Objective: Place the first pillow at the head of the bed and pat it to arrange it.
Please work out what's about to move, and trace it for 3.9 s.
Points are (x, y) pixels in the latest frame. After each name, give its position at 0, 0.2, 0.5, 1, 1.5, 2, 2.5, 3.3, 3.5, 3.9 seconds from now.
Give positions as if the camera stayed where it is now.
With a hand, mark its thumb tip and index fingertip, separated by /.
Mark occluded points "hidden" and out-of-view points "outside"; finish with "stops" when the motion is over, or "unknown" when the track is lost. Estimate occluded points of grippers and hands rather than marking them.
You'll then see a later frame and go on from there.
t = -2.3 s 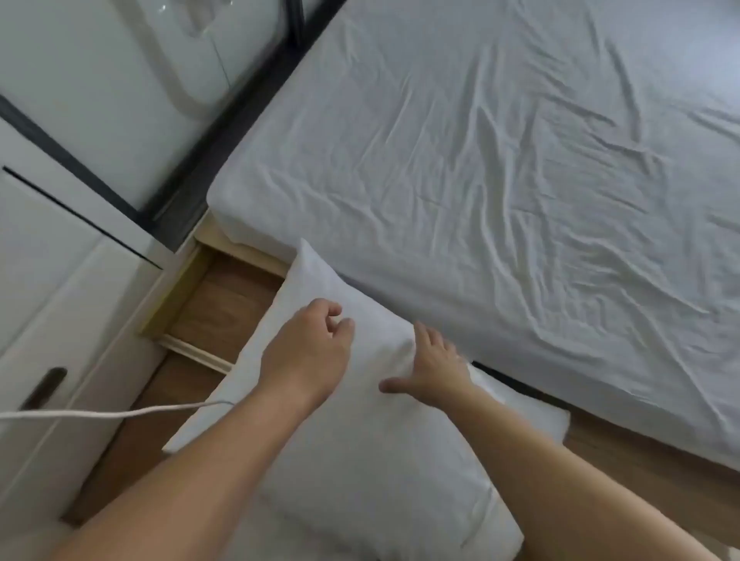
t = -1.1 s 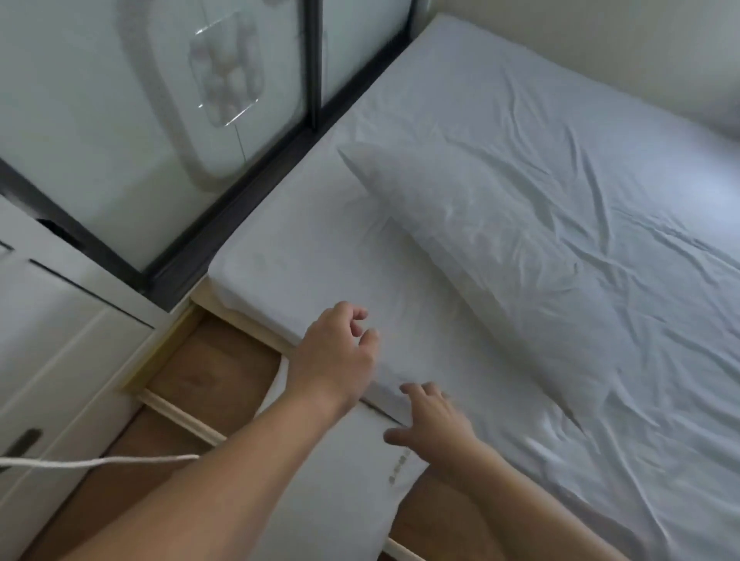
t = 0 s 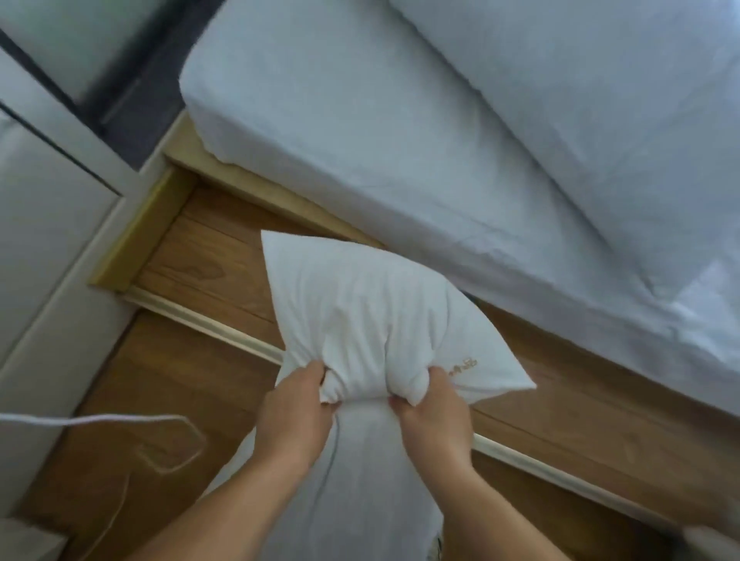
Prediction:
white pillow with gold lettering: (364, 416) (500, 190) outside outside outside outside outside outside outside outside
left hand: (330, 386)/(328, 385) (417, 180)/(397, 165) outside outside outside outside outside outside outside outside
right hand: (395, 388)/(411, 381) (532, 182)/(586, 159) outside outside outside outside outside outside outside outside

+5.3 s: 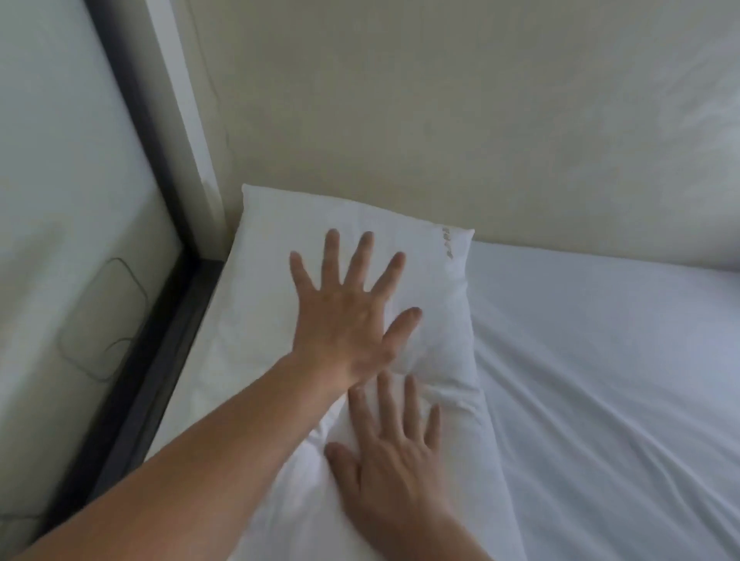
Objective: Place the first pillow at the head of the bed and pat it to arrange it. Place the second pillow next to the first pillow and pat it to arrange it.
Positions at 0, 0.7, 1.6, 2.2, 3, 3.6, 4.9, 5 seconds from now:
white pillow with gold lettering: (347, 399) (345, 356) (343, 483) (342, 461) stops
left hand: (412, 307)/(393, 255) (351, 287)/(332, 251) outside/(263, 551) outside unknown
right hand: (328, 447)/(356, 374) (360, 293)/(378, 263) outside/(441, 524) outside unknown

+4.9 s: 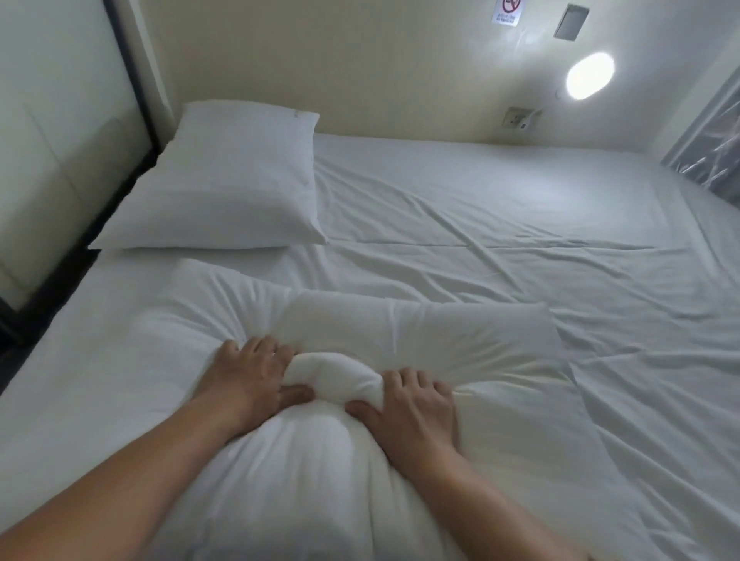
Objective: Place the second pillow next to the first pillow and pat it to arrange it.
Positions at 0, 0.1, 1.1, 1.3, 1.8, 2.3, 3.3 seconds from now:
white pillow with gold lettering: (341, 422) (348, 429) (139, 413) (125, 433) (122, 381) (147, 365) (100, 387)
left hand: (315, 386)/(296, 350) (318, 382)/(298, 368) (80, 431)/(35, 398) (25, 417)/(10, 442) (34, 388)/(18, 418) (37, 376)/(13, 366) (94, 414)/(70, 365)
right hand: (349, 403)/(386, 386) (359, 394)/(383, 393) (201, 360)/(278, 332) (242, 339)/(243, 345) (202, 298)/(232, 287) (249, 326)/(278, 340) (168, 339)/(184, 285)

